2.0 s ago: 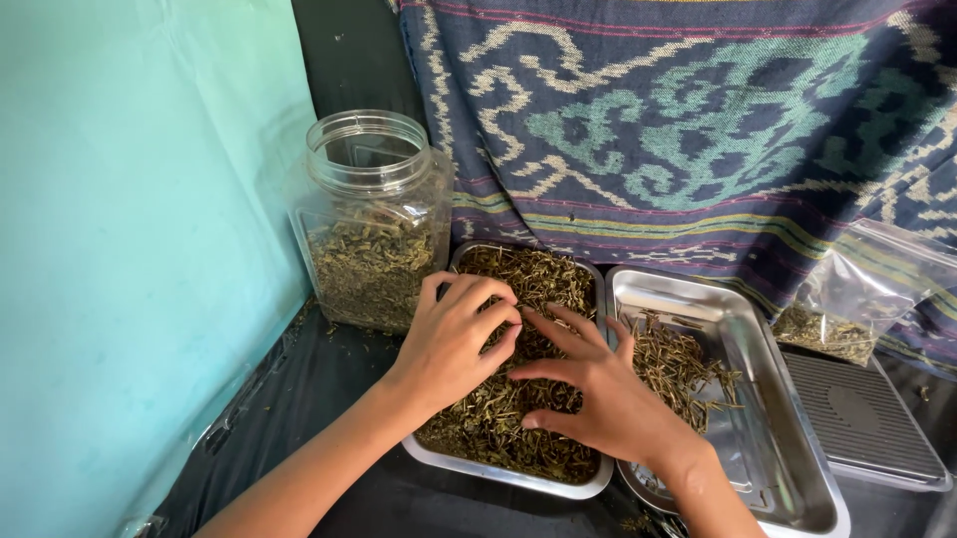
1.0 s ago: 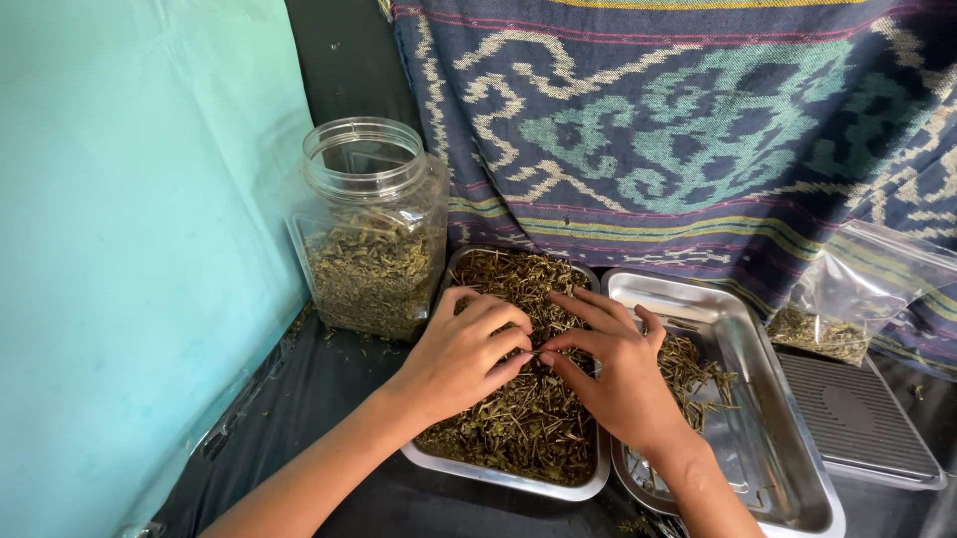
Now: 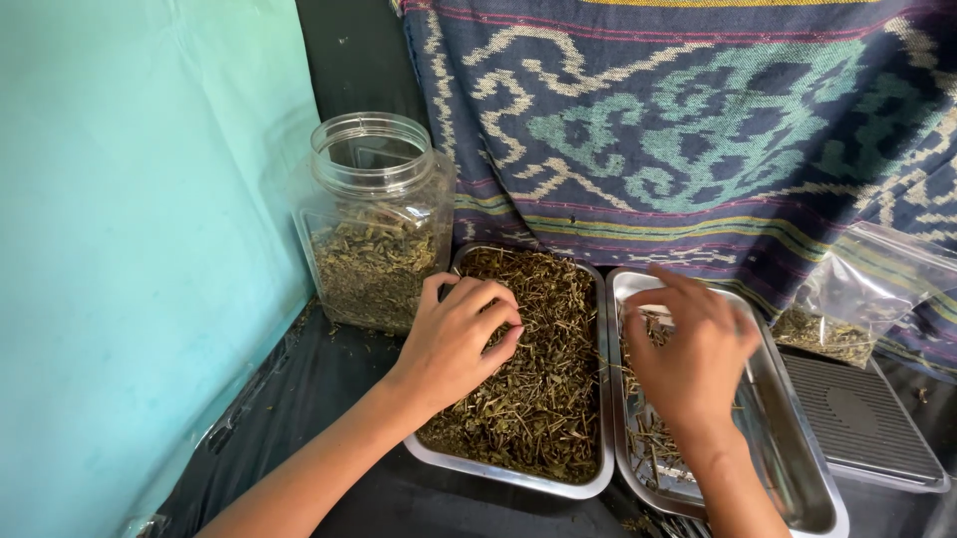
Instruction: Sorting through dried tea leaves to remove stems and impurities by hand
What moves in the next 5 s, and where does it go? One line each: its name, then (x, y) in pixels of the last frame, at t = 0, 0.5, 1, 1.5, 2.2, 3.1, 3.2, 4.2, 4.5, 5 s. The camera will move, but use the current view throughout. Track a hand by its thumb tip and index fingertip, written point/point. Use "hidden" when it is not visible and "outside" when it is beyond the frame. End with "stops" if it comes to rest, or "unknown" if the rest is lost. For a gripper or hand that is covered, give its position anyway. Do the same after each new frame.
left hand: (516, 327)/(515, 329) (536, 350)/(533, 347) (509, 349)/(509, 347) (509, 348)/(508, 347) (531, 347)/(524, 343) (522, 333)/(521, 326) (523, 333)/(522, 327) (535, 399)/(524, 379) (531, 380)/(524, 374) (525, 362)/(518, 363)
right hand: (634, 310)/(635, 308) (556, 342)/(554, 338) (633, 309)/(632, 302) (572, 332)/(568, 329) (556, 349)/(552, 333) (558, 360)/(539, 331) (545, 362)/(540, 352) (563, 344)/(559, 336) (556, 346)/(553, 340) (617, 315)/(618, 313)

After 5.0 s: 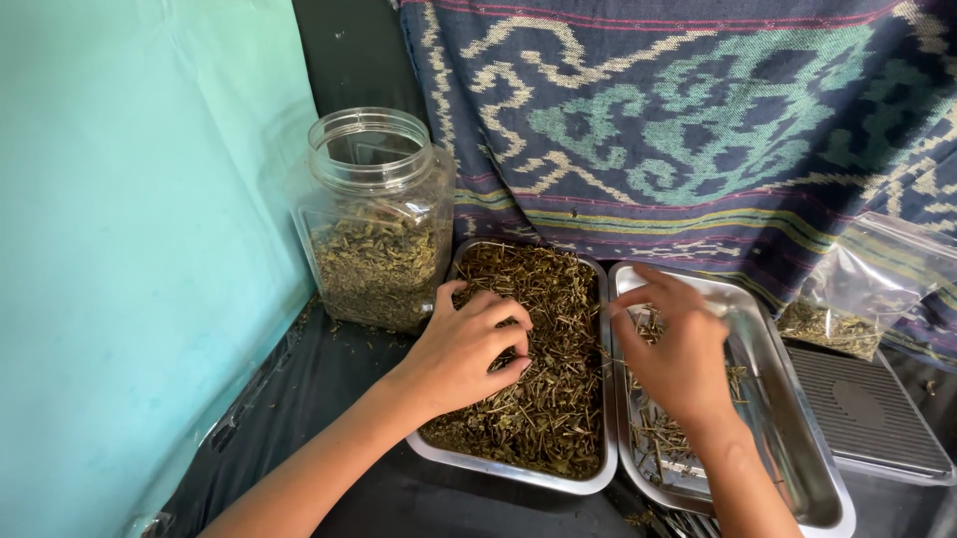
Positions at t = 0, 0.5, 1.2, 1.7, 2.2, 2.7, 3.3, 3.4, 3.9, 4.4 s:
left hand: (525, 359)/(518, 360) (525, 338)/(520, 335) (551, 369)/(544, 347) (527, 345)/(520, 342) (513, 318)/(513, 315) (514, 331)/(499, 326) (510, 342)/(498, 341) (512, 336)/(502, 334) (516, 357)/(513, 344) (527, 334)/(522, 326)
right hand: (618, 310)/(619, 308) (559, 395)/(549, 380) (553, 367)/(552, 363) (648, 308)/(651, 311) (540, 375)/(542, 357) (553, 357)/(553, 355) (550, 357)/(547, 350) (550, 356)/(547, 350) (550, 358)/(547, 352) (542, 354)/(539, 338)

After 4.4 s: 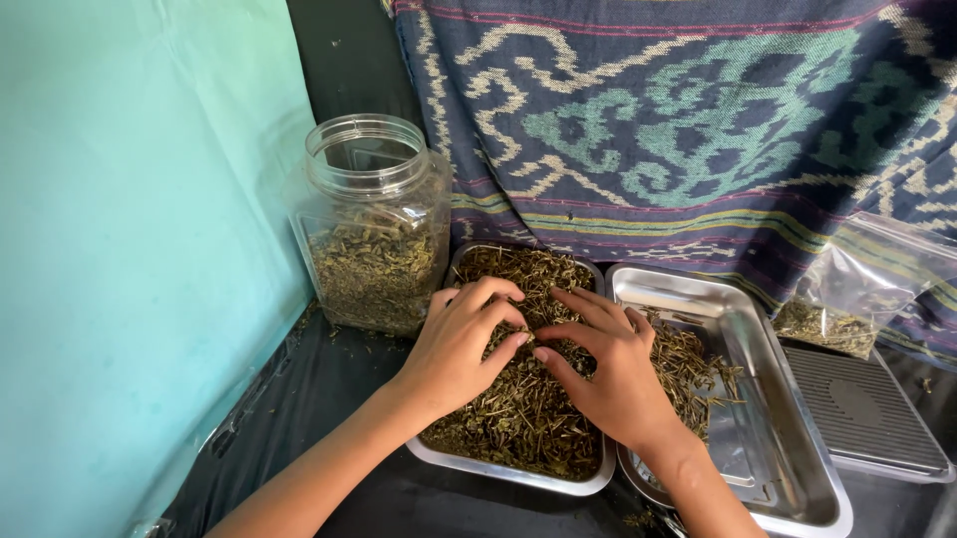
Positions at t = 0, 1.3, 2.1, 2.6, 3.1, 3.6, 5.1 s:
left hand: (524, 336)/(519, 328) (541, 342)/(547, 332) (525, 329)/(524, 328) (526, 328)/(523, 329) (525, 329)/(524, 329) (526, 327)/(519, 329) (536, 340)/(536, 337)
right hand: (539, 355)/(536, 340) (544, 347)/(544, 338) (539, 372)/(537, 359) (539, 358)/(539, 351) (532, 379)/(529, 368) (547, 341)/(551, 334) (540, 355)/(542, 345)

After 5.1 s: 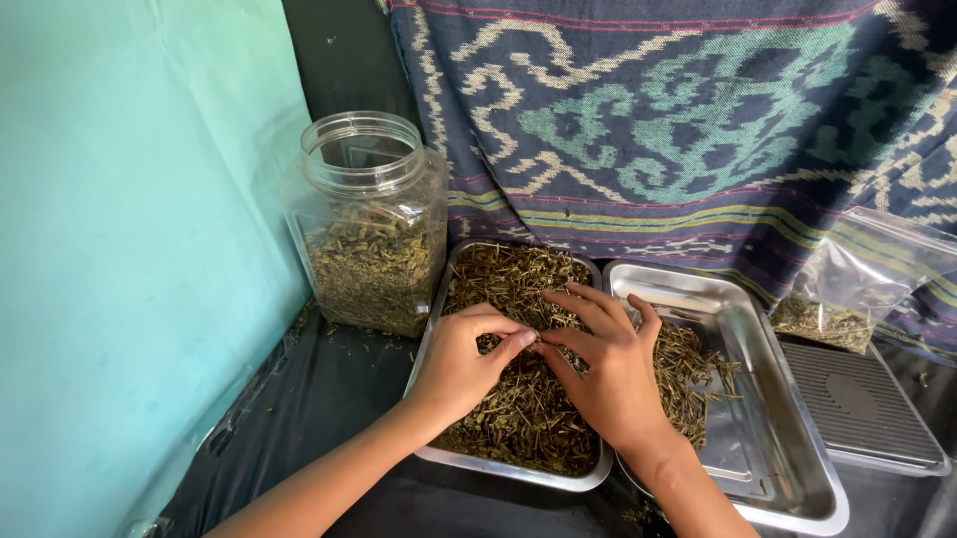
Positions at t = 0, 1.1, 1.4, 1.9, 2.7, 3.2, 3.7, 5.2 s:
pinch of dried tea leaves: (535, 341) (365, 137) hidden hidden hidden hidden hidden hidden
left hand: (534, 336)/(534, 334) (376, 132)/(374, 158) (449, 166)/(426, 180) (512, 369)/(496, 354) (516, 364)/(509, 353) (499, 337)/(499, 334) (508, 341)/(505, 340) (515, 347)/(514, 342)
right hand: (537, 352)/(539, 342) (541, 339)/(540, 333) (545, 336)/(544, 332) (545, 337)/(545, 331) (527, 364)/(526, 359) (588, 313)/(592, 317) (602, 312)/(601, 316) (541, 352)/(546, 348)

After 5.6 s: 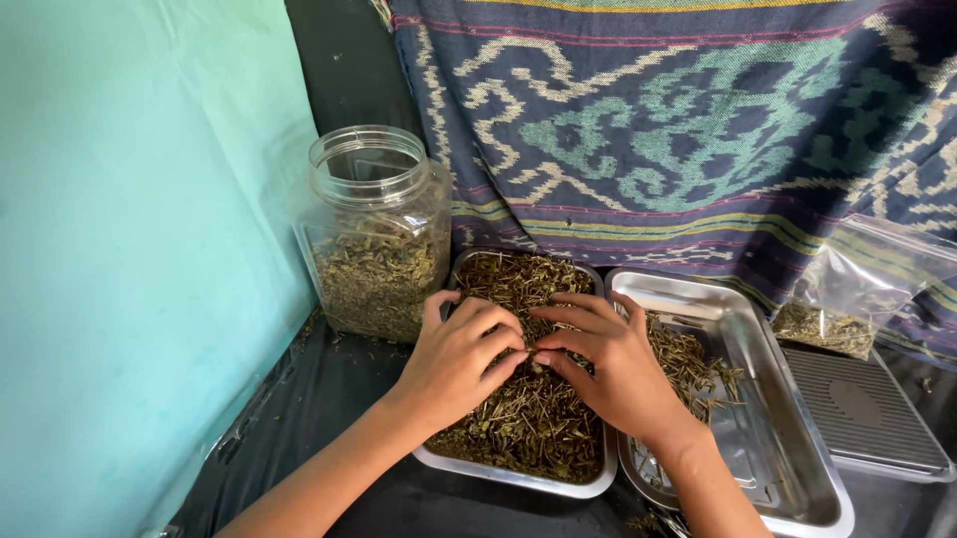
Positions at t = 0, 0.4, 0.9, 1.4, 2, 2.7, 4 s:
left hand: (518, 353)/(518, 352) (510, 343)/(510, 345) (512, 342)/(511, 340) (513, 344)/(515, 339) (515, 349)/(518, 347) (515, 344)/(517, 344) (549, 375)/(531, 360)
right hand: (535, 358)/(542, 354) (546, 344)/(551, 345) (558, 345)/(559, 339) (562, 343)/(559, 334) (593, 329)/(597, 319) (595, 335)/(599, 336) (550, 355)/(540, 357)

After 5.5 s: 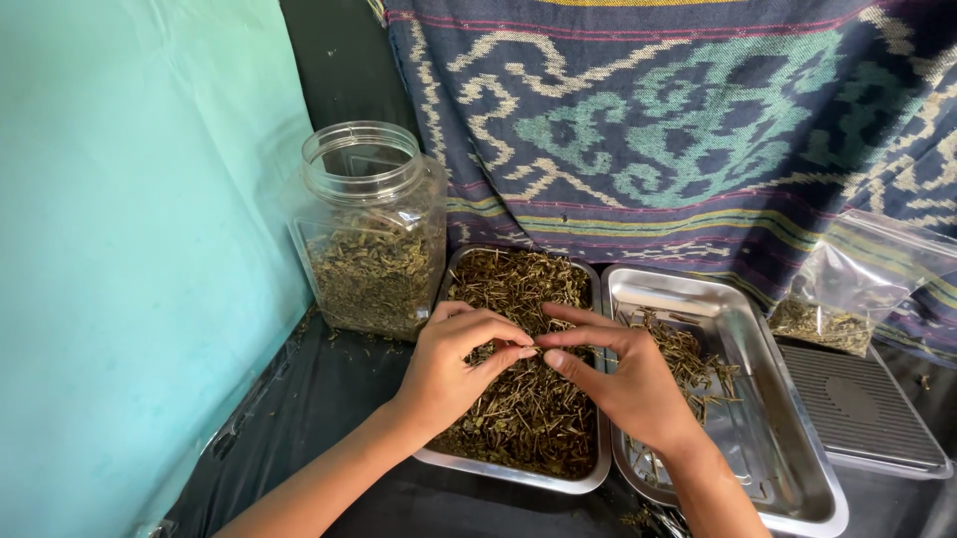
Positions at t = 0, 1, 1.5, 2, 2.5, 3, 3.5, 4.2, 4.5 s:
left hand: (534, 357)/(529, 341) (519, 334)/(524, 326) (519, 336)/(524, 326) (523, 345)/(528, 326) (540, 361)/(542, 347) (514, 336)/(519, 332) (491, 310)/(473, 352) (496, 338)/(502, 325) (503, 345)/(514, 322)
right hand: (547, 357)/(535, 339) (580, 333)/(576, 331) (585, 369)/(593, 371) (562, 360)/(555, 359) (546, 362)/(543, 354) (616, 323)/(620, 324) (572, 349)/(562, 343) (561, 350)/(548, 334) (563, 349)/(551, 332)

